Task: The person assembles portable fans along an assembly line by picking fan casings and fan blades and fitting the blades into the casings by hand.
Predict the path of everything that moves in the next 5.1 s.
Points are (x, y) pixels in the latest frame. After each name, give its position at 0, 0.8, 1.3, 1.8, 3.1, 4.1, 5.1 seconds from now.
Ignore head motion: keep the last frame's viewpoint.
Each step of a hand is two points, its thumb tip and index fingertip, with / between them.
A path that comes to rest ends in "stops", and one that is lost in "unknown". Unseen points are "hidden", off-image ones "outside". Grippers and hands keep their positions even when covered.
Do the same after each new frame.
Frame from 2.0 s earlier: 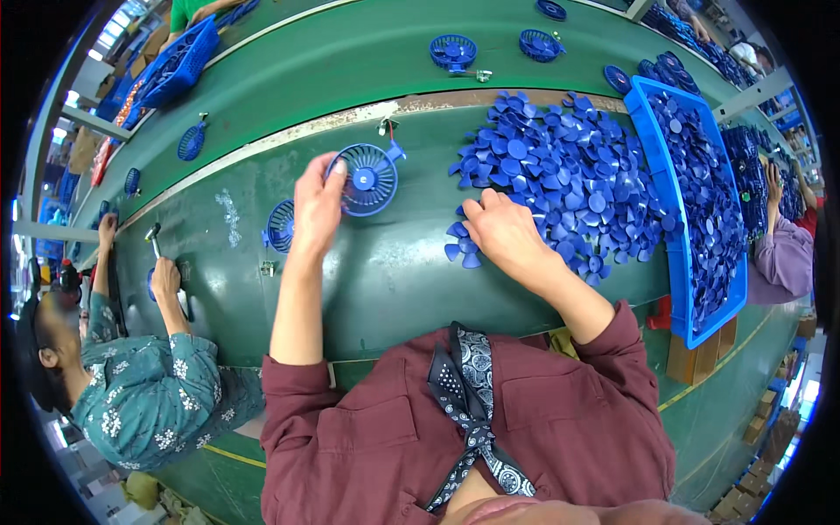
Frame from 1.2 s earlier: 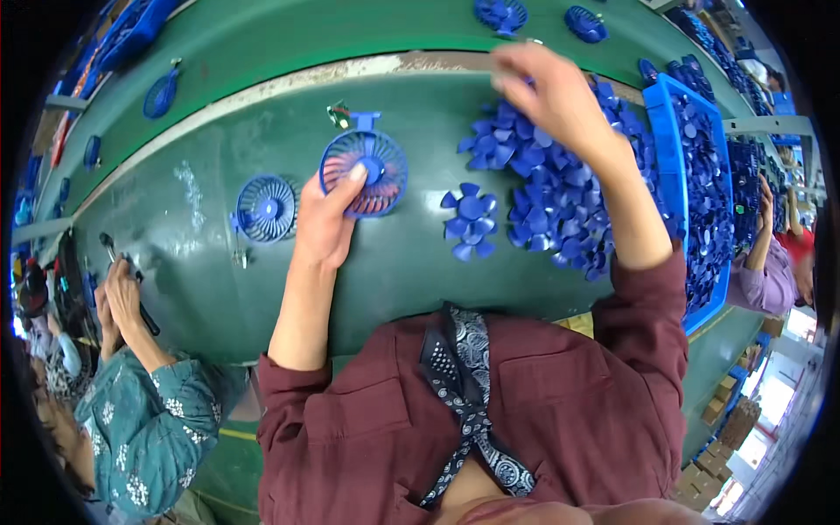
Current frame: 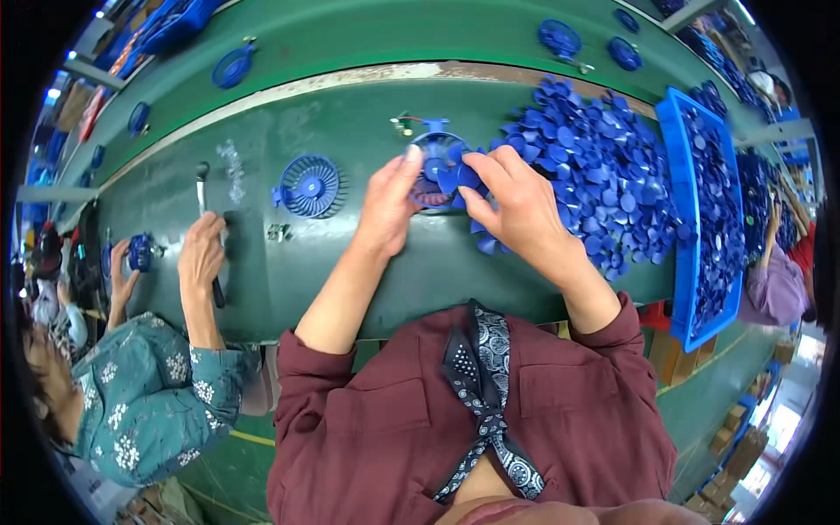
blue round fan casing: (437, 168) (431, 179) (673, 63) stops
blue round fan casing: (310, 185) (310, 185) (309, 190) (383, 169) (389, 125) (422, 78) (517, 16)
blue round fan casing: (138, 117) (138, 117) (138, 117) (138, 117) (138, 117) (138, 117) (369, 57)
blue fan blade: (458, 172) (426, 177) (456, 14) (456, 14) (456, 14) (456, 14) hidden
blue fan blade: (490, 236) (490, 236) (490, 236) (480, 197) (417, 156) (419, 81) (517, 14)
left hand: (413, 149)/(436, 154) (434, 173)/(430, 165) (306, 173)/(300, 154) (376, 152)/(379, 155) (384, 116)/(409, 125) (392, 128)/(388, 117) (400, 84)/(399, 76)
right hand: (470, 195)/(470, 164) (442, 183)/(454, 172) (495, 216)/(481, 182) (492, 189)/(485, 176) (447, 190)/(444, 154) (438, 87)/(445, 85) (539, 143)/(535, 132)

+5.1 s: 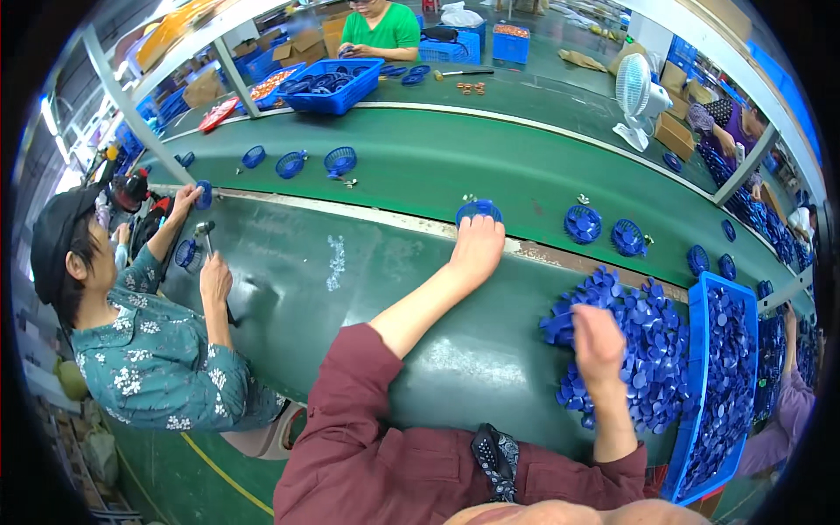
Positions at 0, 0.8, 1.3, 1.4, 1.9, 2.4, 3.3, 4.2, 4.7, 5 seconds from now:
blue round fan casing: (479, 217) (448, 311) (472, 305) (473, 305) (476, 332) (482, 318) (553, 195) stops
blue round fan casing: (340, 161) (340, 161) (340, 161) (340, 161) (340, 161) (340, 161) (340, 161) (340, 161) (474, 182) (452, 257)
blue round fan casing: (291, 164) (291, 164) (291, 164) (291, 164) (291, 164) (291, 164) (291, 164) (365, 166) (435, 188) (402, 273)
blue fan blade: hidden (500, 339) (485, 386) (483, 364) (481, 331) (485, 318) (553, 194) stops
blue fan blade: hidden (502, 321) (502, 321) (502, 321) hidden hidden (504, 314) (481, 337) (487, 333) (489, 341)
left hand: (492, 241)/(494, 234) (439, 293)/(435, 288) (472, 285)/(480, 288) (474, 283)/(482, 286) (499, 321)/(502, 317) (490, 322)/(488, 311) (476, 304)/(477, 293) (380, 189)/(378, 164) (445, 201)/(451, 195) (421, 287)/(428, 273)
right hand: (582, 319)/(581, 310) (506, 363)/(510, 348) (503, 396)/(500, 375) (505, 372)/(504, 347) (498, 341)/(503, 317) (493, 331)/(505, 320) (500, 328)/(505, 312) (475, 348)/(482, 329) stops

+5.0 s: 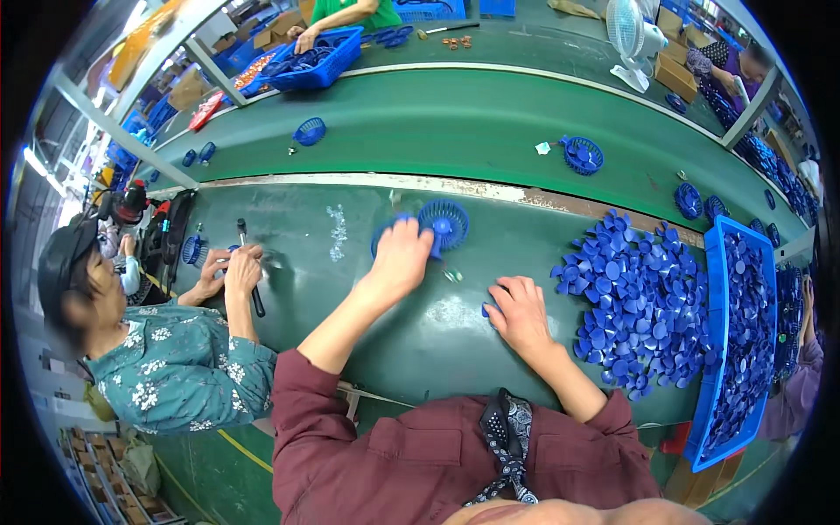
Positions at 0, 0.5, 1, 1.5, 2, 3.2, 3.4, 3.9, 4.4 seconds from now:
blue round fan casing: (442, 224) (436, 240) (481, 260) (493, 271) (493, 273) (573, 175) stops
blue round fan casing: (396, 244) (401, 279) (401, 279) (401, 279) (401, 279) (464, 278) (464, 274) (448, 243) (466, 252)
blue fan blade: (495, 308) (507, 342) (526, 340) (511, 283) (492, 276) (570, 176) stops
blue fan blade: hidden hidden hidden hidden hidden (597, 189) (557, 157) (504, 315) (492, 331)
blue fan blade: hidden hidden hidden hidden hidden (572, 222) (538, 216) stops
left hand: (422, 255)/(427, 239) (445, 226)/(443, 213) (466, 230)/(463, 232) (476, 251)/(494, 264) (492, 280)/(489, 264) (451, 257)/(450, 257) (455, 254)/(460, 249) (443, 240)/(452, 241) (462, 249)/(468, 237)
right hand: (490, 312)/(494, 295) (523, 335)/(512, 323) (542, 343)/(525, 332) (518, 306)/(526, 279) (503, 291)/(511, 260) (596, 178)/(595, 178) (561, 152)/(554, 157) (515, 312)/(500, 313) (500, 344)/(496, 322)

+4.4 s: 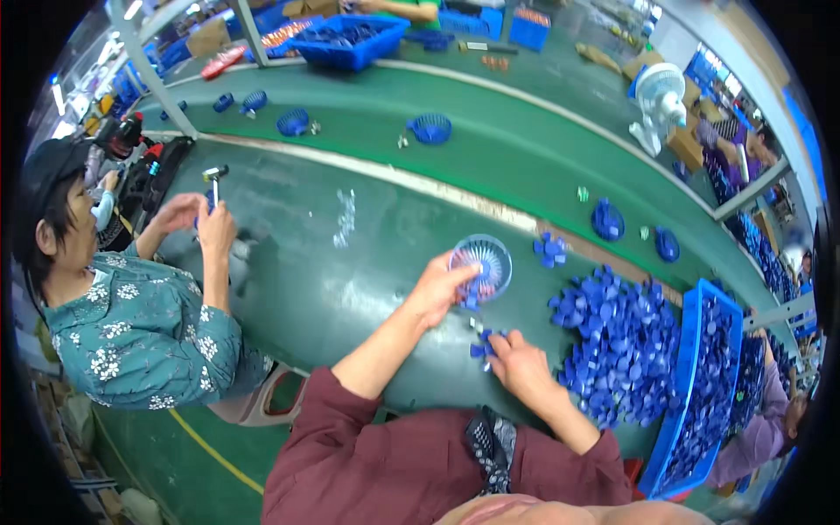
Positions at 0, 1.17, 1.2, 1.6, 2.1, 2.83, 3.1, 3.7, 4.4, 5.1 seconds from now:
blue round fan casing: (480, 268) (501, 302) (503, 299) (563, 200) (673, 227) stops
blue round fan casing: (430, 129) (430, 129) (430, 129) (430, 129) (430, 129) (507, 156) (515, 168) (500, 264) (503, 301) (501, 295)
blue fan blade: (488, 348) (501, 300) (503, 297) (561, 199) (618, 180) stops
blue fan blade: (550, 249) (550, 249) (550, 249) (550, 249) (518, 272) (506, 318) (512, 316) (527, 322) (503, 307) (501, 293)
left hand: (478, 264)/(484, 254) (504, 304)/(499, 296) (505, 305)/(501, 298) (481, 256)/(483, 256) (490, 279)/(491, 278) (505, 182)/(506, 179) (523, 224)/(530, 214) (501, 301)/(503, 290) (496, 282)/(495, 289) (507, 294)/(505, 282)
right hand: (493, 362)/(492, 340) (507, 314)/(517, 289) (507, 315)/(512, 295) (562, 212)/(560, 221) (525, 271)/(524, 266) (487, 336)/(502, 315) (497, 329)/(512, 308) (505, 329)/(523, 307) (504, 323)/(516, 302) (513, 309)/(523, 281)

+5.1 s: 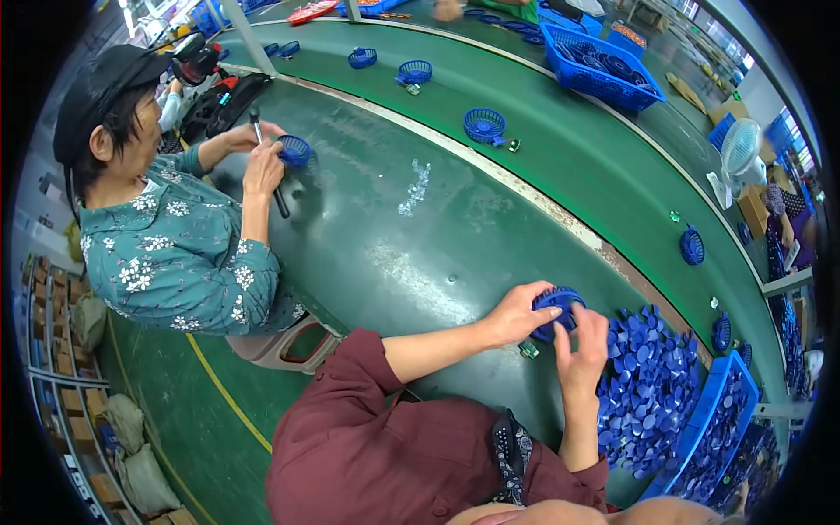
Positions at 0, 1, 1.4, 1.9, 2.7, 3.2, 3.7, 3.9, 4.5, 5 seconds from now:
blue round fan casing: (556, 314) (673, 245) stops
blue round fan casing: (484, 126) (484, 126) (536, 160) (534, 264) (555, 310) (551, 311) (549, 314) (587, 253) (639, 233) (639, 233)
blue round fan casing: (415, 72) (415, 72) (415, 72) (415, 72) (415, 72) (415, 72) (415, 72) (415, 72) (495, 103) (527, 141)
blue fan blade: (558, 312) (673, 244) stops
blue fan blade: hidden hidden hidden (622, 318) (555, 309) (548, 310) (548, 311) (585, 252) (640, 233) (640, 233)
left hand: (558, 313)/(559, 300) (527, 202)/(518, 176) (515, 163)/(514, 162) (513, 251)/(510, 232) (548, 286)/(557, 301) (552, 305)/(553, 298) (548, 310)/(546, 294) (540, 273)/(536, 249) (509, 131)/(510, 109) (521, 148)/(523, 145)
right hand: (560, 329)/(578, 306) (544, 326)/(553, 305) (616, 342)/(630, 328) (620, 329)/(631, 324) (556, 328)/(570, 305) (546, 323)/(559, 297) (546, 322)/(559, 311) (587, 268)/(589, 264) (512, 368)/(519, 363) (526, 374)/(534, 365)

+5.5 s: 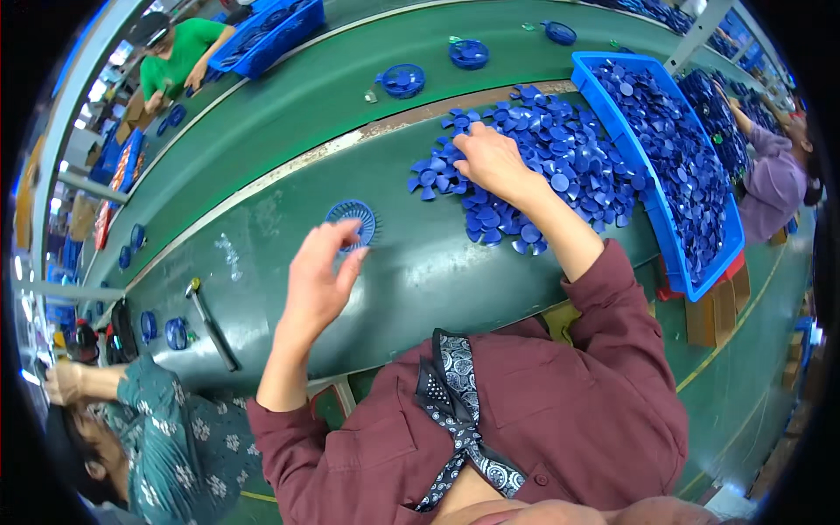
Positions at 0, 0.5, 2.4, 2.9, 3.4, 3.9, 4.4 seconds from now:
blue fan blade: hidden hidden (378, 245) (420, 244) (418, 241) (396, 255) (398, 249)
left hand: (362, 257)/(356, 226) outside/(39, 326) unknown

